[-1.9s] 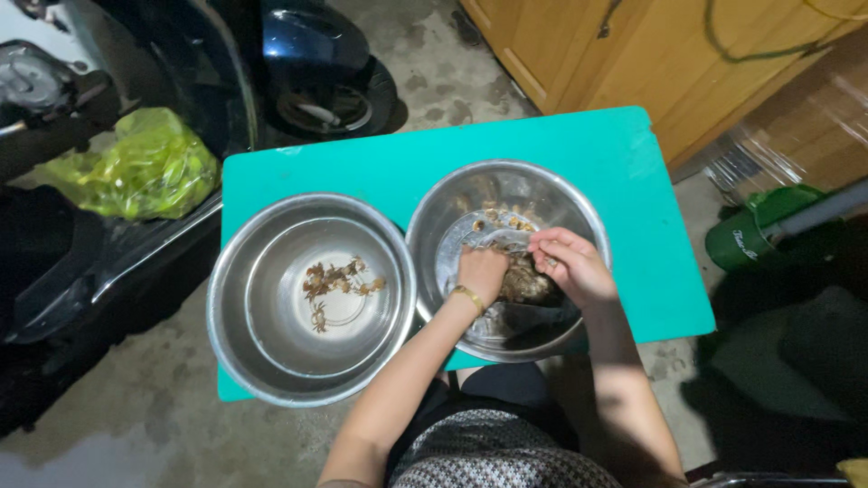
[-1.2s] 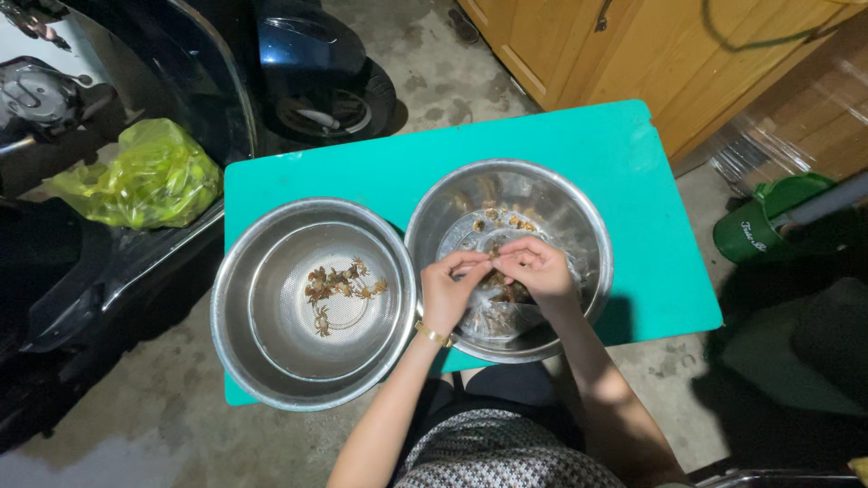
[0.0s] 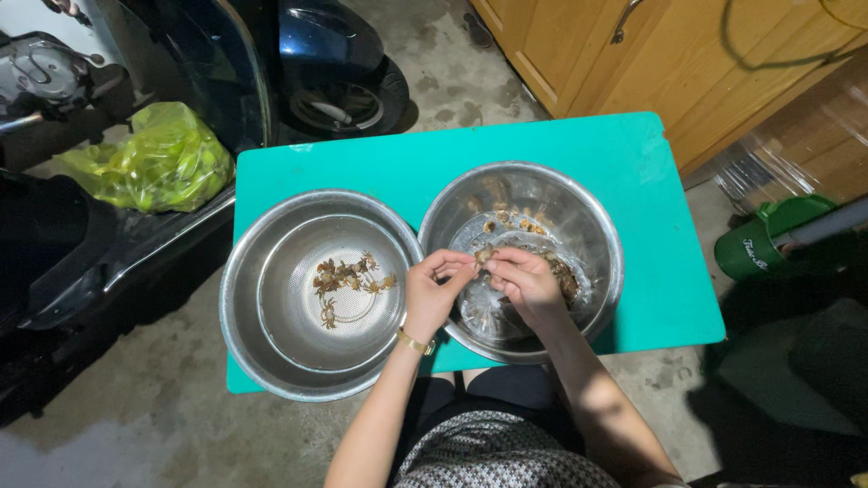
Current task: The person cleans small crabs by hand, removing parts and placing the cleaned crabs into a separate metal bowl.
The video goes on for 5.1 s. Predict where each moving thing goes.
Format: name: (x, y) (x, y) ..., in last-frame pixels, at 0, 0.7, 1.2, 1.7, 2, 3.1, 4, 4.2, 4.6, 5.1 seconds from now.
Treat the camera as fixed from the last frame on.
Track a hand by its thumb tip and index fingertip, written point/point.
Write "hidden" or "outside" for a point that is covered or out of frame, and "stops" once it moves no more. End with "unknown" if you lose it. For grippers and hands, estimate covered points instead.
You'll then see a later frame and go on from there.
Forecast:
small brown crab: hidden hidden hidden hidden (533, 259) (506, 254) (499, 253) (495, 257) (448, 282) (388, 314)
left hand: (472, 269)/(471, 260) (372, 264)/(368, 243) (528, 270)/(533, 266) (523, 257)/(527, 257) (529, 263)/(528, 249) (503, 265)/(499, 255) (494, 266)/(491, 260) (481, 260)/(481, 252) (404, 274)/(407, 247) (508, 262)/(508, 262)
right hand: (495, 262)/(488, 259) (539, 255)/(531, 248) (582, 246)/(581, 249) (575, 254)/(573, 255) (550, 266)/(545, 257) (517, 267)/(517, 260) (514, 262)/(510, 256) (514, 263)/(508, 260) (571, 257)/(565, 245) (577, 258)/(568, 254)

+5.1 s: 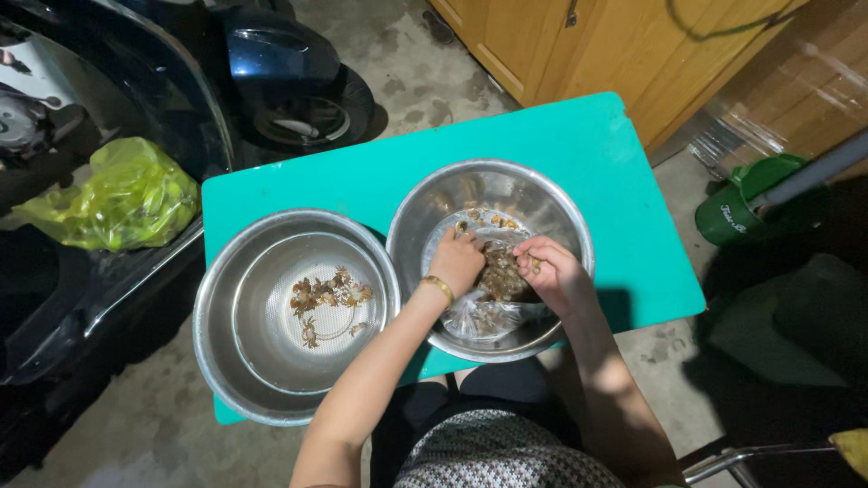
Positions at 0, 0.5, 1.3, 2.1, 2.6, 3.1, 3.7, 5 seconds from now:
small brown crab: hidden (490, 248) (483, 260) (471, 255) hidden hidden hidden hidden
left hand: (472, 262)/(473, 262) (482, 257)/(477, 244) (477, 267)/(470, 262) (457, 264)/(452, 258) (344, 285)/(329, 262) (473, 255)/(475, 258) (472, 287)/(475, 277) (456, 250)/(456, 244)
right hand: (537, 251)/(527, 249) (514, 259)/(510, 252) (493, 264)/(490, 259) (486, 258)/(479, 254) (517, 251)/(509, 243) (544, 241)/(529, 244) (539, 246)/(528, 248) (509, 256)/(500, 251)

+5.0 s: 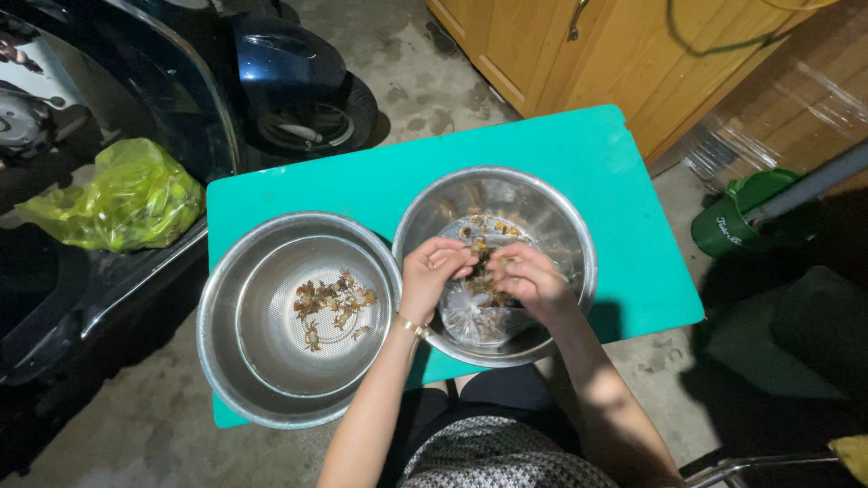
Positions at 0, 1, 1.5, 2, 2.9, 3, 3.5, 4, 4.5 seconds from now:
small brown crab: hidden hidden hidden hidden (505, 263) (504, 260) (502, 263) (492, 247) (493, 254)
left hand: (463, 254)/(463, 247) (473, 262)/(470, 256) (376, 271)/(364, 243) (482, 267)/(483, 270) (497, 272)/(496, 263) (492, 265)/(493, 256) (495, 266)/(496, 258) (482, 254)/(483, 246) (478, 261)/(479, 253)
right hand: (516, 260)/(507, 255) (499, 259)/(496, 258) (535, 249)/(526, 249) (541, 251)/(537, 254) (520, 266)/(515, 260) (525, 262)/(521, 256) (512, 262)/(510, 260) (504, 255)/(497, 251) (507, 256)/(502, 253)

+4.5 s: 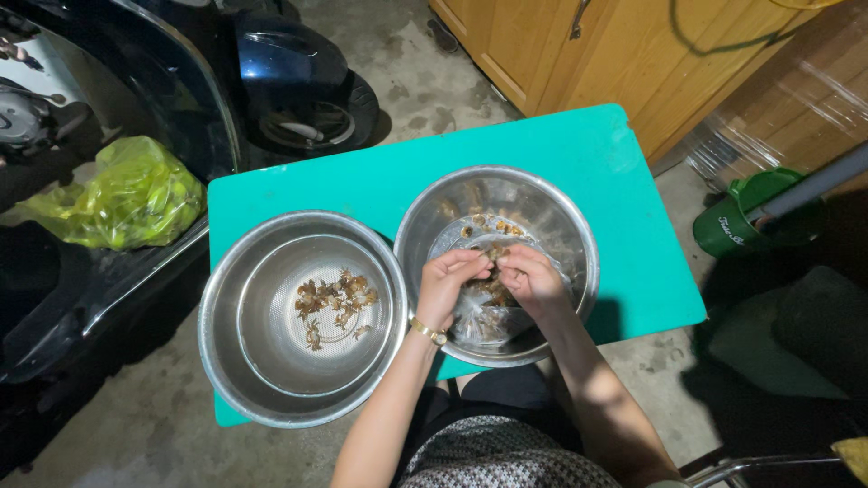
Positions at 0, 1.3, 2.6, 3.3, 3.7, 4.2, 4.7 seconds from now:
small orange-brown crab: hidden hidden (486, 255) (469, 245) (478, 250) (465, 250) (339, 280)
left hand: (480, 263)/(481, 256) (514, 288)/(520, 284) (477, 271)/(476, 262) (453, 258)/(452, 252) (467, 264)/(464, 259) (450, 261)/(456, 258) (339, 291)/(319, 268)
right hand: (509, 259)/(504, 256) (515, 221)/(510, 211) (490, 271)/(496, 256) (521, 263)/(510, 261) (494, 262)/(485, 254) (487, 261)/(484, 256) (503, 212)/(486, 197)

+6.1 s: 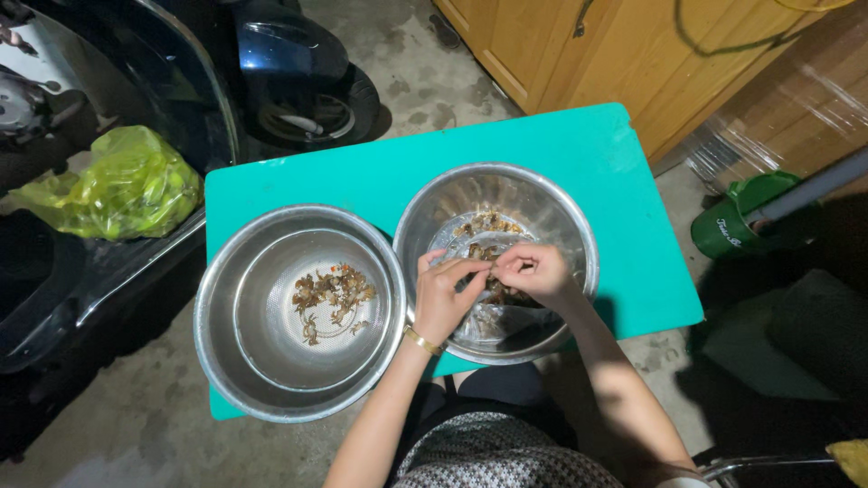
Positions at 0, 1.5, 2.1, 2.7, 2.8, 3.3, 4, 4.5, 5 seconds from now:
small brown crab: hidden hidden (478, 253) (499, 258) (503, 264) (486, 251) (477, 250) (476, 253) (438, 251)
left hand: (485, 274)/(486, 266) (341, 275)/(331, 253) (463, 269)/(466, 255) (486, 276)/(489, 255) (500, 281)/(504, 255) (477, 267)/(473, 256) (466, 260)/(460, 251) (468, 264)/(461, 255) (432, 265)/(428, 254)
right hand: (497, 275)/(499, 272) (505, 264)/(501, 265) (498, 271)/(483, 263) (506, 269)/(501, 270) (510, 277)/(506, 280) (512, 246)/(508, 240) (513, 257)/(504, 257) (493, 256)/(489, 256) (486, 261)/(481, 256)

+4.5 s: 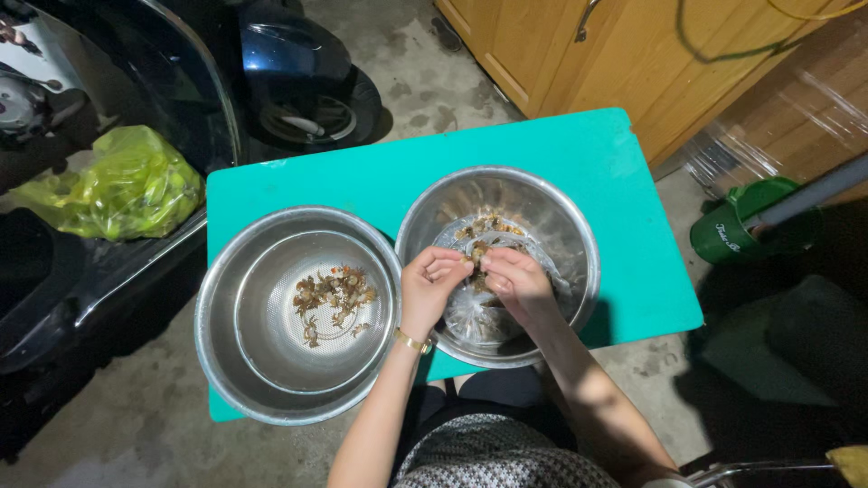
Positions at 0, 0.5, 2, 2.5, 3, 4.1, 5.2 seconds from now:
small brown crab: (476, 258) (438, 256) hidden hidden hidden hidden hidden
small brown crab: hidden hidden (504, 258) (490, 256) (475, 257) (470, 260) hidden
left hand: (468, 268)/(461, 259) (432, 269)/(428, 258) (501, 268)/(500, 253) (478, 267)/(477, 256) (463, 262)/(464, 256) (456, 261)/(459, 256) (468, 275)/(471, 263)
right hand: (493, 261)/(489, 261) (486, 265)/(481, 260) (511, 261)/(505, 271) (510, 257)/(514, 249) (502, 266)/(497, 265) (484, 264)/(480, 259) (531, 294)/(531, 289)

